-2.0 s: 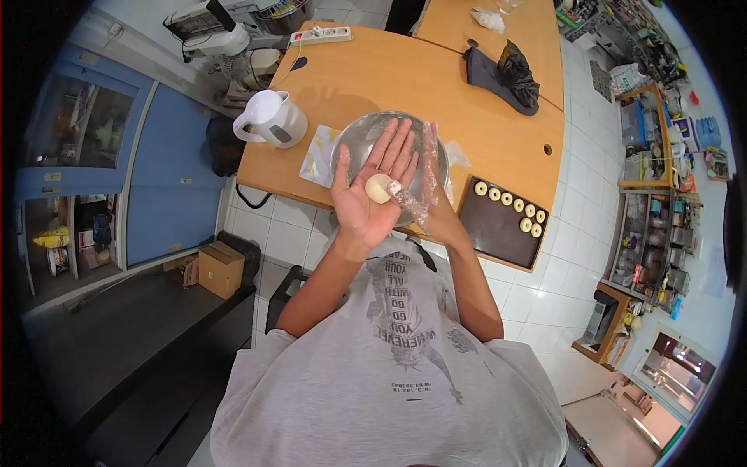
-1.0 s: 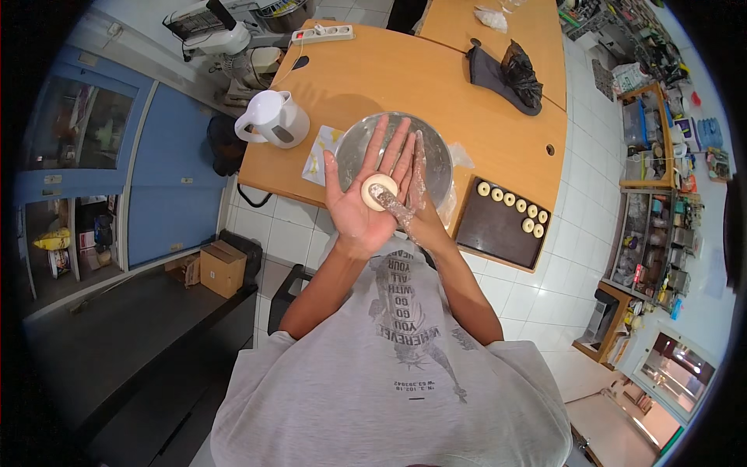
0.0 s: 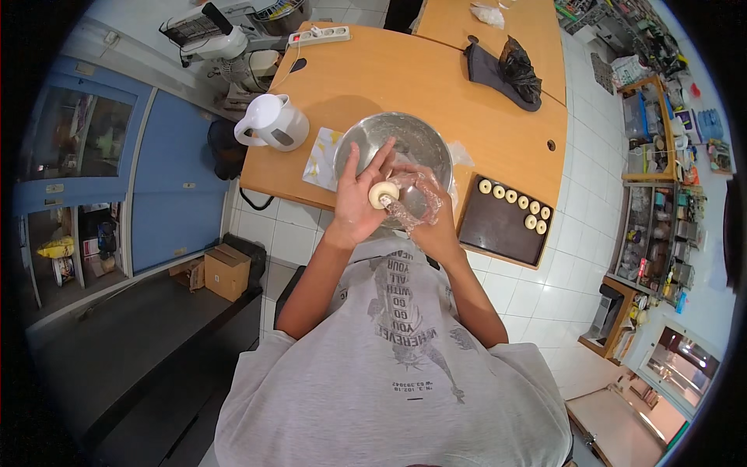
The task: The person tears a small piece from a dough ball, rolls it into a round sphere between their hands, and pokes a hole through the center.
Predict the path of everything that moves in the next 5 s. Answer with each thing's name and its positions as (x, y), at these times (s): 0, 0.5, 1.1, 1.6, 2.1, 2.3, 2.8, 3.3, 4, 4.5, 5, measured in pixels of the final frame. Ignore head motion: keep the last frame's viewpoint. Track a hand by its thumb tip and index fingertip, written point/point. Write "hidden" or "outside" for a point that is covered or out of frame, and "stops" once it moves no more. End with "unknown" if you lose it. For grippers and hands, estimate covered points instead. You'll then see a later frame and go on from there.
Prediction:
small round piece of dough: (384, 195) (399, 186) (389, 189) (390, 185) (365, 179) (353, 173) (347, 178) (379, 176) (402, 183) (397, 182) (395, 179)
left hand: (349, 146)/(396, 143) (395, 191)/(395, 179) (386, 181)/(387, 180) (383, 190)/(385, 179) (361, 187)/(363, 166) (348, 181)/(351, 165) (338, 177)/(344, 169) (377, 180)/(380, 165) (398, 186)/(400, 175) (393, 186)/(393, 175) (389, 186)/(388, 169)
right hand: (389, 205)/(392, 181) (402, 191)/(410, 167) (395, 194)/(398, 181) (394, 190)/(397, 175) (369, 183)/(372, 172) (357, 178)/(357, 170) (349, 181)/(355, 173) (377, 181)/(383, 175) (407, 183)/(406, 178) (401, 187)/(401, 179) (400, 184)/(400, 174)

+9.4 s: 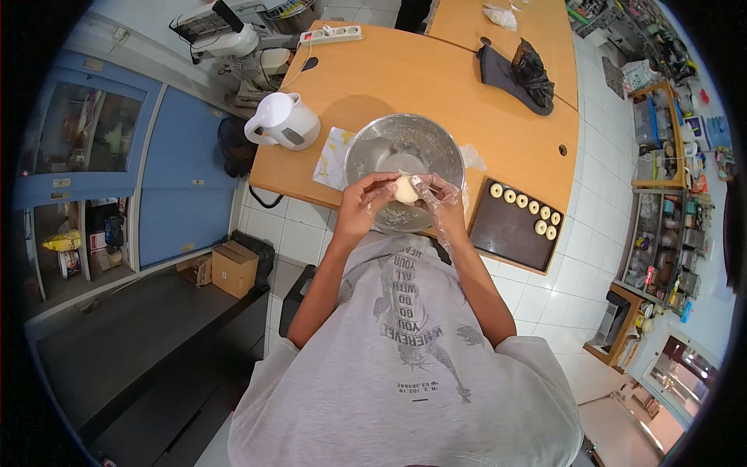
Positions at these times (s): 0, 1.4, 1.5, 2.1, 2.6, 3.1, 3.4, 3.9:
right hand: (414, 184)/(409, 179) (410, 191)/(409, 176) (408, 192)/(408, 176) (414, 185)/(409, 178) (412, 190)/(413, 175) (404, 196)/(408, 182) stops

